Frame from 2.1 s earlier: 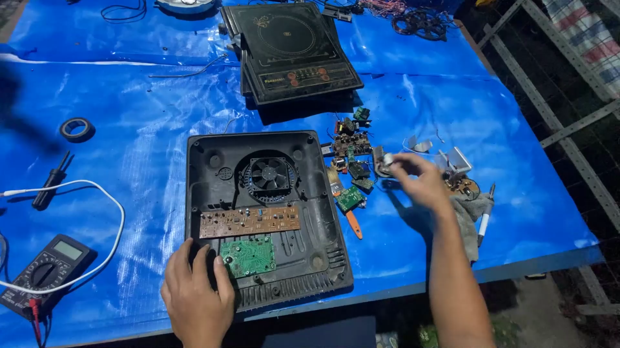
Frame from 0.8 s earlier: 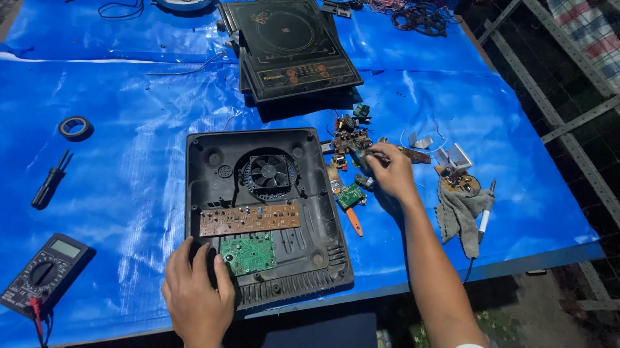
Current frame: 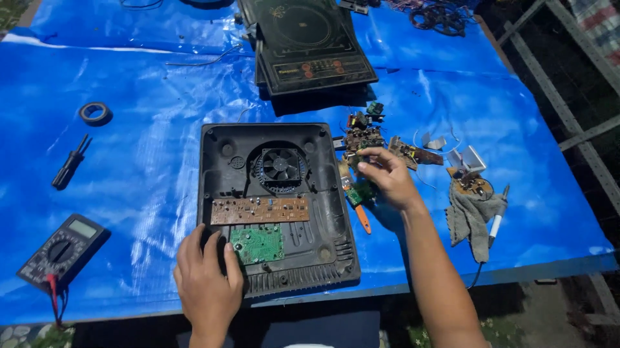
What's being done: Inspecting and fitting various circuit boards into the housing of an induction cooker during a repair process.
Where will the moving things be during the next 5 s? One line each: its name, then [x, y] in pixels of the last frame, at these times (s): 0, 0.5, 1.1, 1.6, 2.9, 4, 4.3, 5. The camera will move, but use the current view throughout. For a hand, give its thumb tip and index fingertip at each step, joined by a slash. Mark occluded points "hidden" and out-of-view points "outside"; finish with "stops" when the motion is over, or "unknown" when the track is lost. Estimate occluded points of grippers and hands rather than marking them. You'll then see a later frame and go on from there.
small circuit board with yellow transformer: [359, 160] [303, 215] [322, 212] [342, 210] [316, 242] [330, 251] [285, 246] [265, 243]
left hand: [229, 251]/[218, 238] [228, 249]/[218, 237] [227, 252]/[222, 240] [231, 251]/[224, 241] [233, 250]/[224, 241] [216, 248]/[216, 230] [171, 258]/[173, 238] [182, 260]/[193, 242]
right hand: [360, 168]/[359, 153] [307, 225]/[296, 211] [324, 223]/[318, 207] [337, 227]/[335, 197] [312, 252]/[306, 237] [330, 260]/[319, 243] [293, 254]/[282, 236] [271, 245]/[259, 233]

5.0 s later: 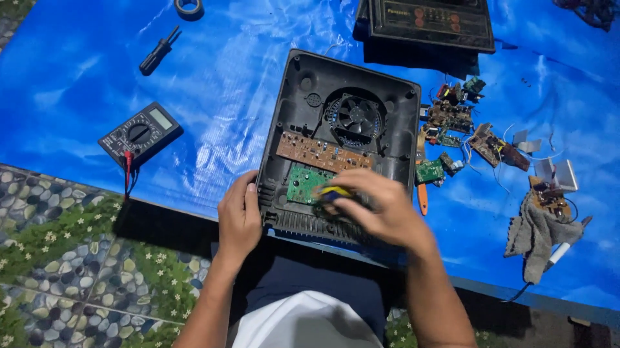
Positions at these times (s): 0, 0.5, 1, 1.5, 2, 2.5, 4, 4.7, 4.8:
small circuit board with yellow transformer: [332, 195] [384, 214] stops
tan power supply board with wires: [487, 145] [487, 145] [487, 145] [487, 145] [487, 145] [487, 145] [501, 143] [495, 140] [498, 138]
right hand: [339, 199]/[331, 183] [382, 221]/[388, 204] [378, 222]/[392, 211] [383, 230]/[382, 207] [387, 231]/[381, 204] [388, 233]/[384, 205] [499, 160]/[515, 142] [480, 149]/[504, 125] [479, 150]/[502, 126]

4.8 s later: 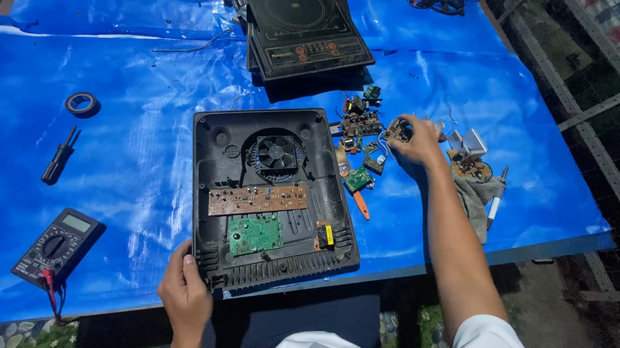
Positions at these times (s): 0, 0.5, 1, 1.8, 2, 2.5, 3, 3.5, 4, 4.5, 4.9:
tan power supply board with wires: [398, 131] [428, 116] [420, 130] stops
right hand: [392, 145]/[400, 119] [419, 129]/[449, 101] [367, 135]/[368, 114] [381, 132]/[386, 116] [377, 128]/[385, 110] [295, 206]/[290, 186] [295, 204]/[288, 194] [294, 205]/[284, 191] [288, 239]/[275, 219] [278, 240]/[268, 216] [287, 215]/[277, 201]

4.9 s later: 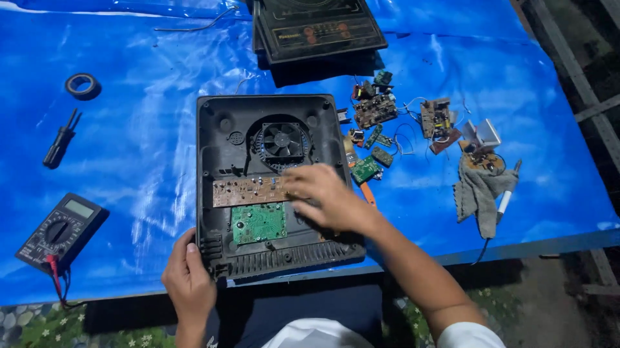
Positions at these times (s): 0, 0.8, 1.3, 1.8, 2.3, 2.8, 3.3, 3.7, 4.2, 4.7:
dark brown rectangular circuit board: [375, 110] [369, 111] [374, 114] [373, 96] [321, 139] [323, 162] [354, 149] [400, 127] [417, 119] [426, 127]
right hand: [293, 204]/[283, 189] [383, 125]/[379, 89] [383, 129]/[388, 105] [384, 107]/[392, 93] [331, 150]/[338, 134] [335, 174]/[340, 152] [363, 159]/[369, 138] [407, 138]/[419, 130] [414, 128]/[428, 123] [370, 121]/[383, 92]

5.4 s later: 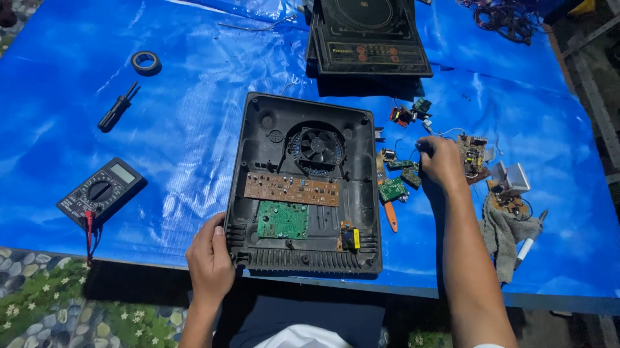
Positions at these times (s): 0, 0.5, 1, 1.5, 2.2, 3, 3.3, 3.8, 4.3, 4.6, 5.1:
dark brown rectangular circuit board: hidden hidden [460, 141] [458, 147] [415, 153] [426, 147] [430, 140] [402, 151] [435, 148] [467, 157] [455, 210]
left hand: [220, 231]/[225, 215] [218, 233]/[224, 215] [218, 234]/[222, 217] [219, 234]/[223, 217] [217, 234]/[220, 217] [217, 233]/[221, 217] [220, 231]/[225, 215] [220, 232]/[224, 215] [228, 231]/[226, 210] stops
right hand: [426, 155]/[421, 141] [429, 149]/[432, 137] [487, 136]/[494, 121] [476, 154]/[480, 138] [422, 168]/[426, 131] [430, 165]/[444, 134] [423, 161]/[447, 132] [395, 175]/[411, 139] [426, 168]/[451, 144] [450, 172]/[480, 159] [444, 222]/[478, 203]

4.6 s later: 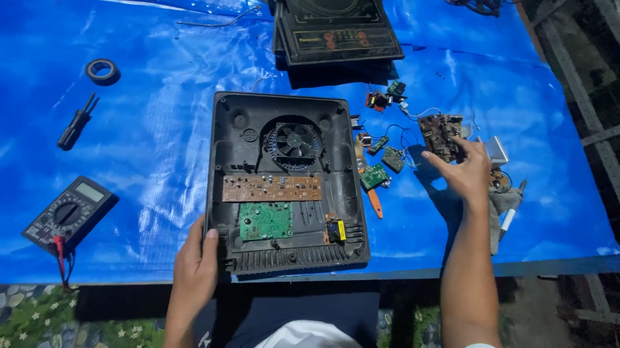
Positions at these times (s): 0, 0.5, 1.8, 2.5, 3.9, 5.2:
dark brown rectangular circuit board: [441, 138] [434, 190] stops
small green circuit board: [374, 176] [374, 176] [334, 198] [337, 200] [339, 193] [331, 191]
right hand: [426, 155]/[454, 139] [424, 204]/[455, 182] [347, 201]/[344, 177] [341, 193]/[332, 180] [343, 201]/[339, 178] [330, 205]/[329, 181]

